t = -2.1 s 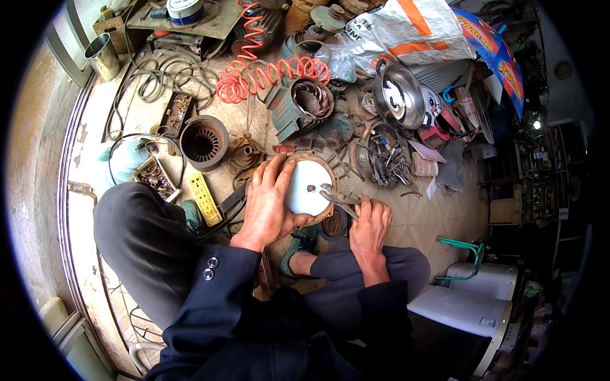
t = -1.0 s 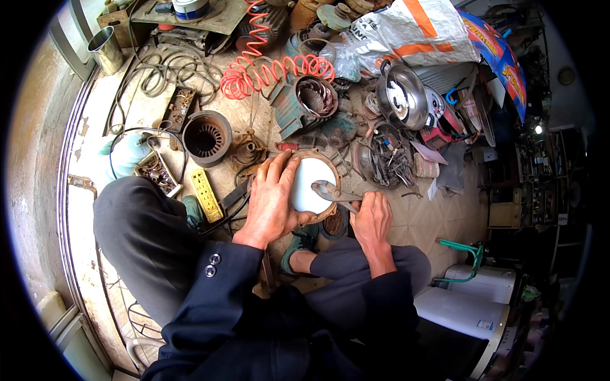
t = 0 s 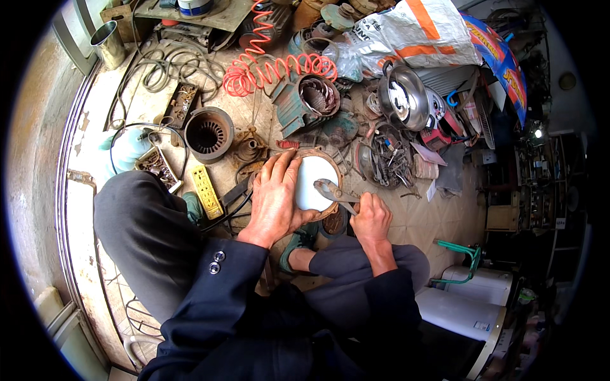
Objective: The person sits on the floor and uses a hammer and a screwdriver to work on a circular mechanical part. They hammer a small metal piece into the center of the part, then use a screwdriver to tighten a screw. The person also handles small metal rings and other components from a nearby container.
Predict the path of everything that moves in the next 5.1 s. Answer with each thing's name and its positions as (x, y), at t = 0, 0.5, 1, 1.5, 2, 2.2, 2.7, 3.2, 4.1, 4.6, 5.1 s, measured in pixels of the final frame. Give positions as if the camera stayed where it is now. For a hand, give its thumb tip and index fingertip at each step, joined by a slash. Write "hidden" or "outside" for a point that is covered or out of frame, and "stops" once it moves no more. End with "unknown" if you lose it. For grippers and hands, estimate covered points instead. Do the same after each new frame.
metal pliers: (336, 195) (364, 193) (326, 213) (258, 246) (264, 261) stops
left hand: (309, 214)/(297, 158) (309, 214)/(296, 156) (302, 212)/(297, 152) (270, 115)/(267, 49) (200, 110)/(201, 78) (185, 113)/(187, 80) (153, 107)/(160, 76) (191, 135)/(194, 96) (151, 141)/(154, 105) (125, 128)/(140, 95) (146, 143)/(155, 106)
right hand: (360, 205)/(363, 207) (355, 199)/(352, 199) (319, 217)/(318, 222) (258, 264)/(257, 263) (306, 239)/(304, 236) (392, 195)/(394, 195) (338, 242)/(337, 246) (281, 239)/(282, 235) (257, 242)/(259, 233) (322, 245)/(319, 248) (326, 242)/(323, 245)

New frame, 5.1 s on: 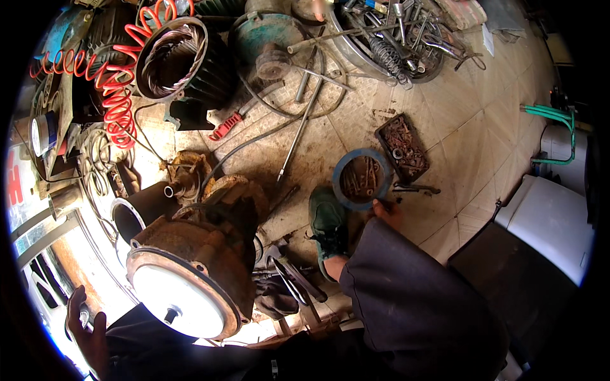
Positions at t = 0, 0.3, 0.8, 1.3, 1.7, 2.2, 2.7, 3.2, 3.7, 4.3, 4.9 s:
round blue-rimmed tray of screws: (362, 178) (363, 161) (355, 175) stops
small metal piece: hidden hidden (546, 222) hidden hidden hidden outside (200, 371) (185, 352) (190, 363) (194, 365)
left hand: (95, 316)/(77, 289) (97, 319)/(79, 290) (196, 332)/(193, 327) (293, 239)/(290, 232) (291, 229)/(289, 230) (315, 259)/(311, 252) (191, 369)/(187, 349) (186, 329)/(178, 303) (175, 355)/(193, 349) (181, 367)/(202, 364) (190, 369)/(200, 362)
right hand: (376, 199)/(376, 201) (377, 186)/(375, 186) (553, 190)/(541, 162) (484, 345)/(513, 330) (497, 326)/(528, 286) (395, 363)/(424, 369) outside (202, 340)/(211, 331) (193, 357)/(188, 350) (203, 366)/(192, 365) (203, 369)/(194, 365)

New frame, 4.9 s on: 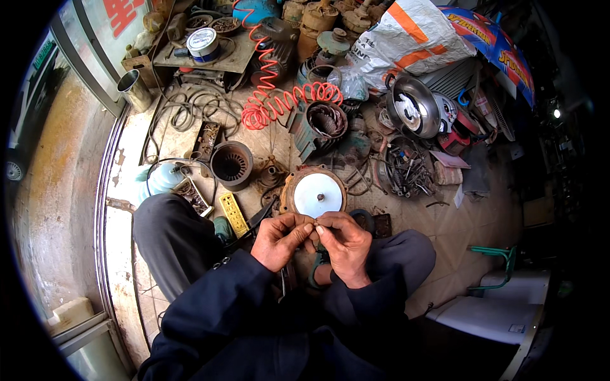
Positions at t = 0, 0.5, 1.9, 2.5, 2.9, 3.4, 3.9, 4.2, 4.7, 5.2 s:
claw hammer with wooden handle: (297, 281) (297, 281) (297, 281) (297, 281) (297, 281) (297, 281) (297, 281) (297, 281) (291, 274) (338, 279)
small metal piece: (315, 225) (317, 225) (323, 203) (324, 203) (326, 203) (324, 202) (335, 203) hidden hidden hidden
left hand: (310, 227)/(317, 226) (312, 229)/(319, 225) (318, 263)/(308, 257) (313, 261)/(308, 258) (316, 263)/(309, 257) (313, 264)/(307, 257) (304, 257)/(297, 246) (200, 197)/(194, 177) (195, 202)/(189, 186) (233, 199)/(231, 188)
right hand: (319, 229)/(320, 222) (321, 228)/(322, 222) (328, 207)/(326, 203) (328, 208)/(327, 203) (329, 207)/(331, 203) (326, 205)/(329, 203) (340, 205)/(341, 201) (325, 265)/(331, 264) (285, 276)/(294, 270) (333, 265)/(332, 271)

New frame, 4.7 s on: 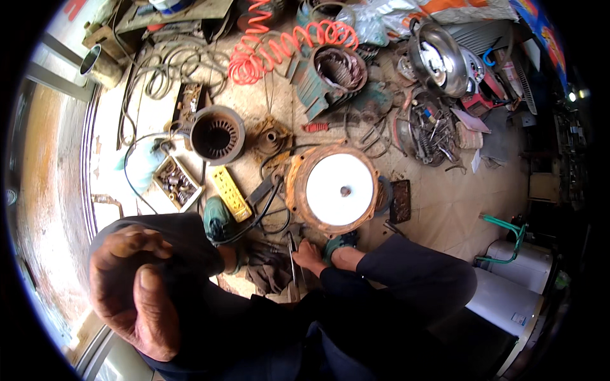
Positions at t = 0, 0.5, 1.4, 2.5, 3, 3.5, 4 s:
claw hammer with wooden handle: (300, 250) (359, 274) (362, 246) (488, 210) (479, 192) (473, 190) (476, 187)
left hand: (148, 272)/(135, 234) (212, 230)/(205, 210) (233, 228)/(227, 210) (338, 203)/(337, 194) (316, 203)/(314, 199) (327, 200)/(327, 194) (330, 196)/(325, 178)
right hand: (294, 251)/(303, 243) (351, 252)/(350, 258) (347, 252)/(366, 226) (469, 185)/(462, 180) (461, 166)/(451, 159) (453, 169)/(449, 156) (453, 176)/(451, 160)

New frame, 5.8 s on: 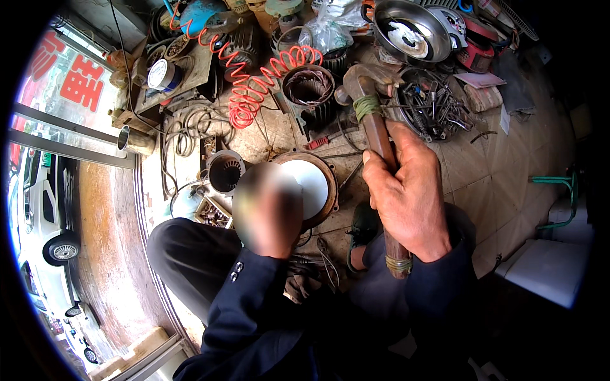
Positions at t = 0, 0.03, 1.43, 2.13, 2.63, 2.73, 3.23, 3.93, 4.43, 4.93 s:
claw hammer with wooden handle: (381, 155) (382, 155) (328, 250) (324, 233) (328, 239) (323, 241) (324, 236) (337, 236) (454, 189) (465, 173)
left hand: (290, 195)/(283, 185) (289, 194)/(282, 185) (281, 207)/(265, 194) (284, 207)/(267, 193) (284, 206)/(267, 192) (284, 207)/(267, 192) (284, 207)/(267, 192) (280, 202)/(268, 193) (296, 261)/(288, 258) (289, 264)/(287, 259)
right hand: (368, 155)/(367, 132) (368, 156)/(367, 135) (323, 262)/(333, 235) (315, 248)/(317, 221) (323, 253)/(330, 225) (319, 251)/(324, 225) (319, 251)/(323, 224) (331, 249)/(346, 213) (452, 150)/(444, 142) (463, 153)/(452, 138)

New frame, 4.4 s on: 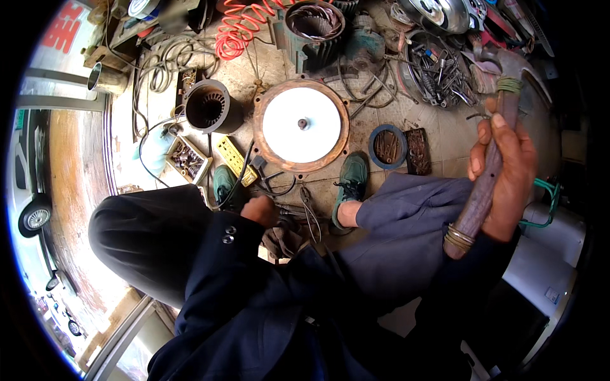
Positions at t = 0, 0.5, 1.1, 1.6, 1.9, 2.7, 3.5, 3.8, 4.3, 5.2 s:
claw hammer with wooden handle: (494, 157) (507, 144) (475, 124) (464, 125) (461, 127) (460, 126) (542, 189) (545, 247) (555, 222) (548, 216)
long screwdriver with metal cap: hidden hidden (292, 211) (136, 111) (241, 113) (270, 107) (291, 93) (282, 93) (297, 90) (305, 91)
left hand: (278, 210)/(270, 206) (267, 213)/(265, 207) (286, 221)/(279, 213) (99, 87)/(116, 39) (266, 49)/(239, 105) (369, 83)/(300, 111) (389, 107)/(391, 84) (396, 113)/(401, 86) (399, 112)/(398, 95) (406, 112)/(406, 98)
right hand: (502, 116)/(490, 107) (511, 124)/(496, 106) (478, 92)/(468, 83) (465, 87)/(456, 91) (463, 87)/(454, 86) (461, 89)/(450, 85) (497, 280)/(563, 130) (504, 312)/(585, 168) (518, 297)/(571, 139) (512, 291)/(562, 133)

